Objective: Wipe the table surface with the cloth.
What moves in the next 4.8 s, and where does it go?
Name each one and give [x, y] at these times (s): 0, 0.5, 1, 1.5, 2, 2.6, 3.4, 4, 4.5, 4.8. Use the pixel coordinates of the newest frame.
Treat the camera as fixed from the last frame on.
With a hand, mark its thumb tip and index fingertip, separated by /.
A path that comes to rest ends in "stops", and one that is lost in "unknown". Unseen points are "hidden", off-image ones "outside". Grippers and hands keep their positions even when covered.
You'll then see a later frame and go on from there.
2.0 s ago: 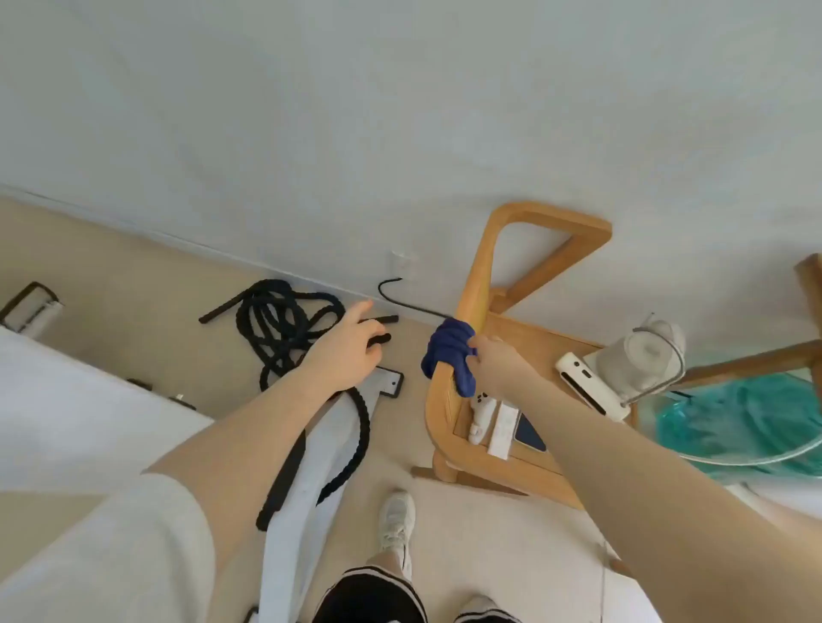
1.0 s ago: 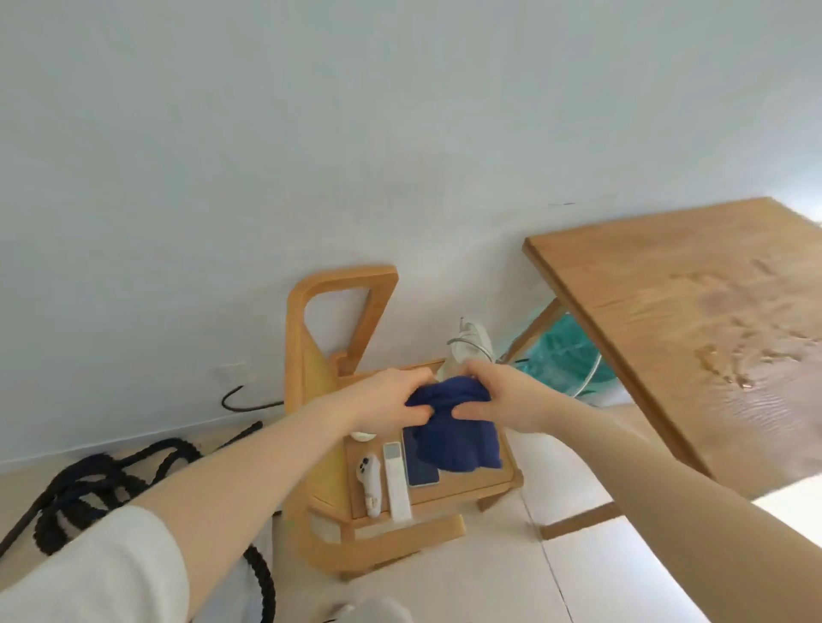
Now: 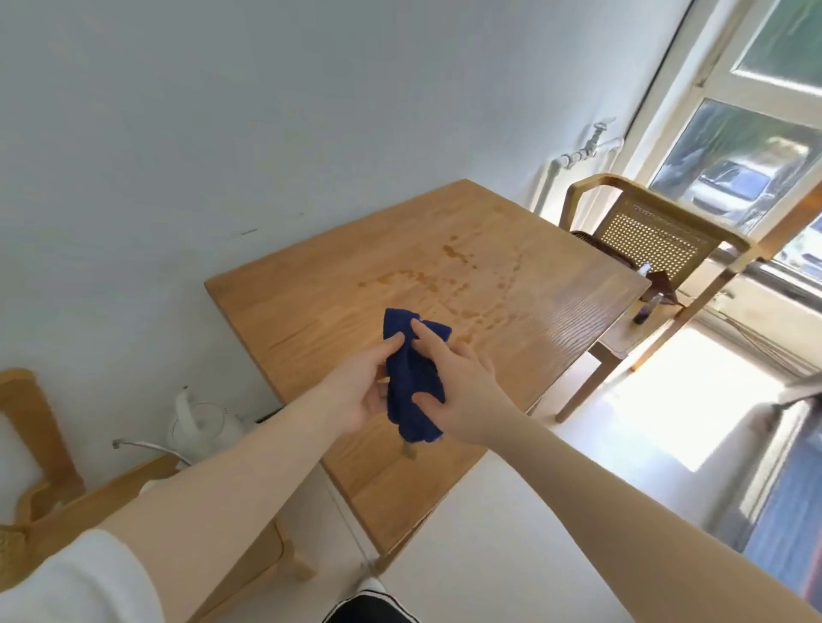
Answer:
dark blue cloth: [414, 372] [364, 305] [287, 316] [244, 288] [247, 291] [276, 276] [293, 264] [328, 258] [327, 253] [354, 279]
left hand: [408, 336]/[420, 343] [351, 290]/[364, 292] [268, 330]/[237, 327] [290, 337]/[230, 313] [290, 341]/[234, 311] [292, 342]/[234, 314] [291, 333]/[244, 304] [355, 315]/[301, 287] stops
right hand: [415, 387]/[413, 318] [358, 317]/[341, 270] [290, 336]/[267, 317] [239, 294]/[216, 282] [233, 302]/[214, 287] [263, 284]/[250, 278] [284, 267]/[267, 258] [317, 265]/[303, 254] [315, 263]/[301, 249] [337, 286]/[326, 278]

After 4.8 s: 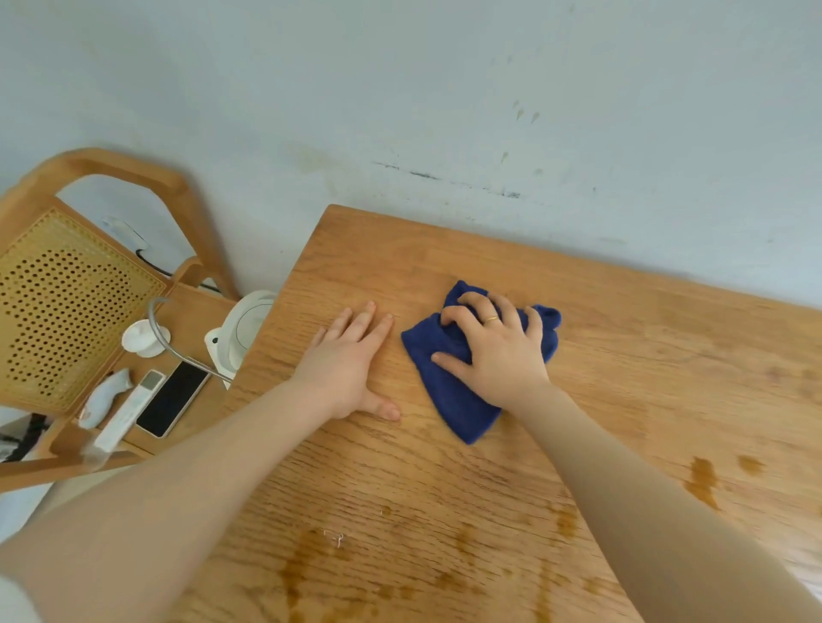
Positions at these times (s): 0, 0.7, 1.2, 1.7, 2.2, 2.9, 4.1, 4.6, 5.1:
dark blue cloth: [474, 356] [496, 340] [501, 329] [506, 343] [515, 350] [551, 298] [578, 307] [585, 327] [573, 390]
left hand: [405, 414]/[391, 305] [404, 411]/[392, 305] [404, 412]/[392, 304] [406, 413]/[393, 301] [450, 389]/[439, 288] [478, 411]/[459, 299] [477, 408]/[459, 298] [480, 407]/[460, 296] [482, 410]/[458, 303]
right hand: [435, 348]/[443, 317] [472, 327]/[467, 293] [460, 336]/[467, 292] [478, 359]/[460, 320] [486, 368]/[466, 333] [529, 299]/[513, 269] [555, 295]/[552, 267] [563, 320]/[555, 291] [552, 401]/[541, 365]

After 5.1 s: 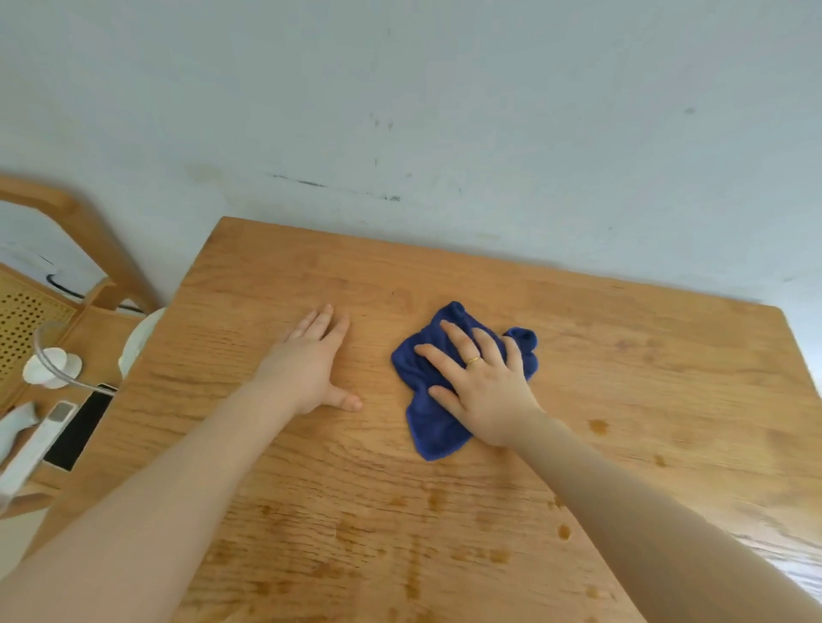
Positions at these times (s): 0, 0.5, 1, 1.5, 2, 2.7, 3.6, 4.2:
dark blue cloth: [456, 375] [501, 358] [518, 334] [543, 316] [549, 307] [563, 360] [614, 317] [648, 313]
left hand: [369, 402]/[347, 303] [459, 401]/[421, 322] [480, 442]/[427, 346] [481, 442]/[428, 350] [482, 440]/[428, 358] [484, 438]/[432, 359] [474, 436]/[425, 346] [641, 441]/[578, 349]
right hand: [435, 387]/[430, 355] [475, 373]/[460, 329] [504, 341]/[480, 315] [527, 323]/[509, 294] [530, 307]/[520, 276] [541, 361]/[531, 327] [587, 315]/[585, 297] [630, 310]/[621, 278]

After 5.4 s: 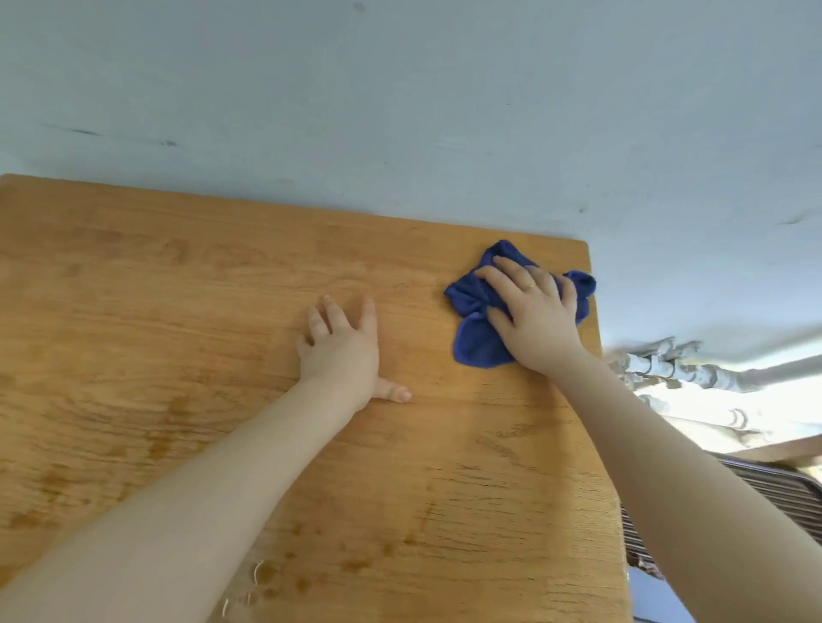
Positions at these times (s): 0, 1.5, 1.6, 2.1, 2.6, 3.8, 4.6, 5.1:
dark blue cloth: [509, 303] [537, 383] [518, 428] [499, 422] [474, 383] [382, 393] [294, 433] [273, 428]
left hand: [415, 396]/[366, 286] [446, 460]/[442, 344] [415, 496]/[400, 365] [339, 503]/[302, 373] [335, 506]/[262, 373] [235, 480]/[242, 366] [168, 489]/[164, 334] [163, 494]/[155, 341]
right hand: [489, 304]/[481, 275] [518, 377]/[501, 338] [507, 429]/[473, 393] [479, 421]/[453, 377] [422, 393]/[431, 343] [350, 391]/[349, 351] [268, 432]/[257, 391] [247, 447]/[237, 411]

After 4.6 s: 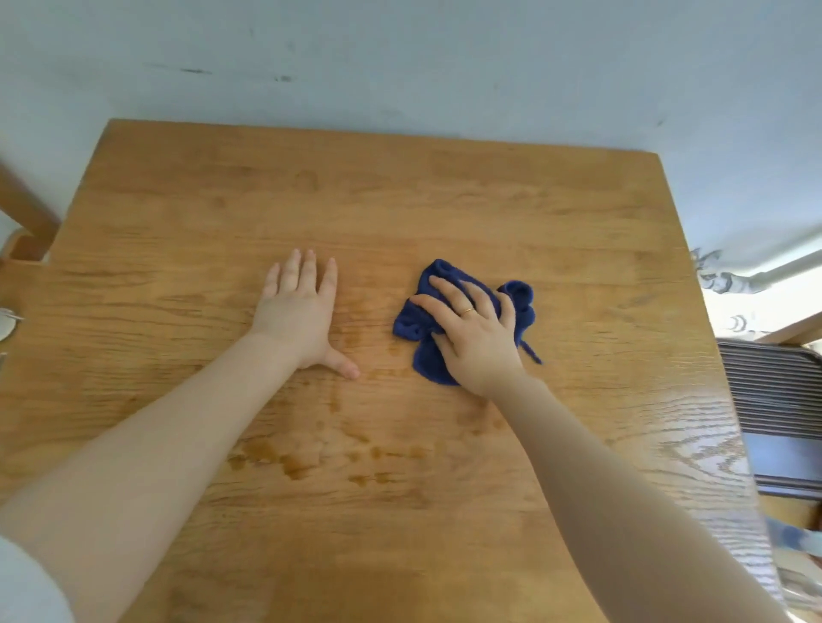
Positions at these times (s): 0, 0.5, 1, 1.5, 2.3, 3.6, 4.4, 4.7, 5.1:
dark blue cloth: [457, 322] [440, 320] [420, 316] [409, 285] [353, 295] [293, 240] [188, 342] [167, 263] [99, 284]
left hand: [364, 375]/[329, 252] [366, 376]/[323, 258] [362, 378]/[321, 259] [364, 377]/[325, 258] [245, 380]/[234, 270] [238, 374]/[185, 257] [89, 403]/[45, 282] [47, 387]/[43, 284] [5, 315]/[12, 259]
right hand: [437, 323]/[416, 294] [425, 335]/[402, 312] [401, 329]/[381, 305] [385, 288]/[374, 265] [328, 295]/[323, 263] [258, 246]/[249, 216] [152, 361]/[138, 337] [125, 263]/[125, 230] [53, 291]/[65, 267]

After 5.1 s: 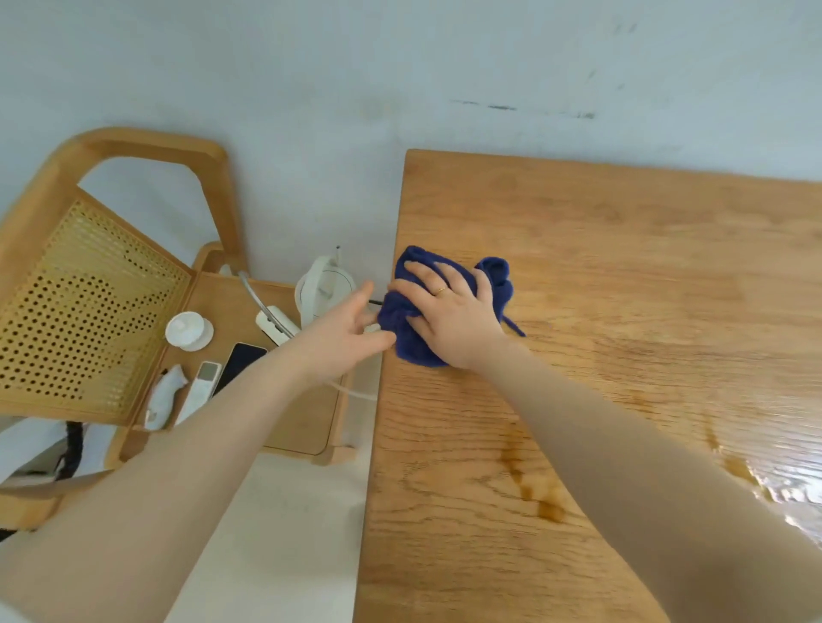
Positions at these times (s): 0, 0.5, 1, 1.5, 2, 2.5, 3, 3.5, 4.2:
dark blue cloth: [439, 304] [423, 353] [466, 402] [460, 464] [493, 460] [506, 407] [538, 387] [566, 386] [618, 403]
left hand: [400, 332]/[374, 278] [341, 338]/[359, 293] [394, 385]/[409, 316] [427, 524]/[404, 382] [422, 532]/[408, 383] [421, 537]/[430, 376] [417, 539]/[432, 377] [415, 541]/[451, 385] [613, 529]/[545, 396]
right hand: [409, 310]/[396, 286] [399, 367]/[387, 345] [439, 420]/[433, 386] [432, 495]/[424, 452] [457, 480]/[452, 433] [468, 412]/[468, 368] [500, 384]/[503, 345] [537, 388]/[525, 349] [605, 409]/[570, 373]

